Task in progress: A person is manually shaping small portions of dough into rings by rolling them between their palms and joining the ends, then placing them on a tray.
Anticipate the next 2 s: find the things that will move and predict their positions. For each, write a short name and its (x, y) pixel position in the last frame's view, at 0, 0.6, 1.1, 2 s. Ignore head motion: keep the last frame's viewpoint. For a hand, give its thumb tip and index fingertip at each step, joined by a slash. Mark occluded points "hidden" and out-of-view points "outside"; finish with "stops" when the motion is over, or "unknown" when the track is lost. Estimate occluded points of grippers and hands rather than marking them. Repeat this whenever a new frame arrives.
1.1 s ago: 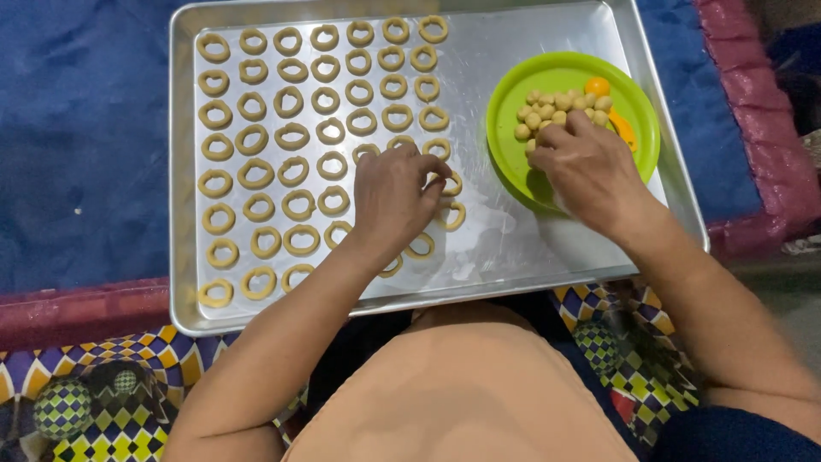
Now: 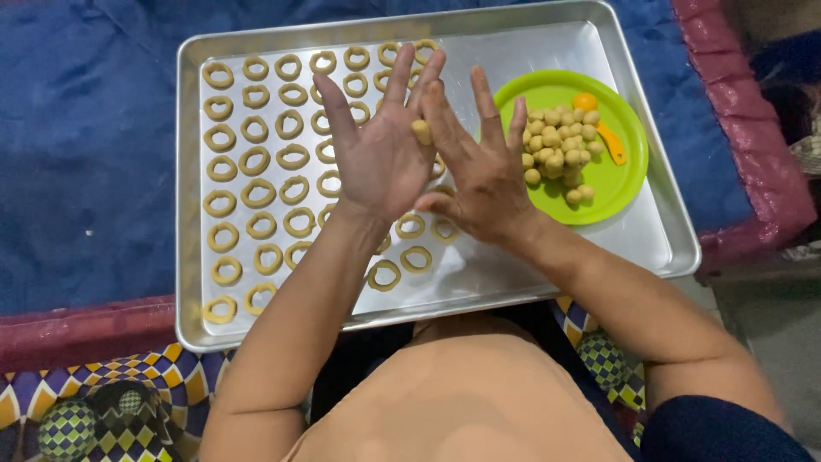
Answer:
small piece of yellow dough: (421, 131) (408, 143) (376, 148) hidden
left hand: (317, 89)/(420, 45) (312, 95)/(408, 55) (304, 98)/(387, 56) (306, 91)/(399, 62)
right hand: (414, 205)/(429, 100) (401, 209)/(406, 108) (384, 240)/(378, 145) (388, 278)/(365, 172)

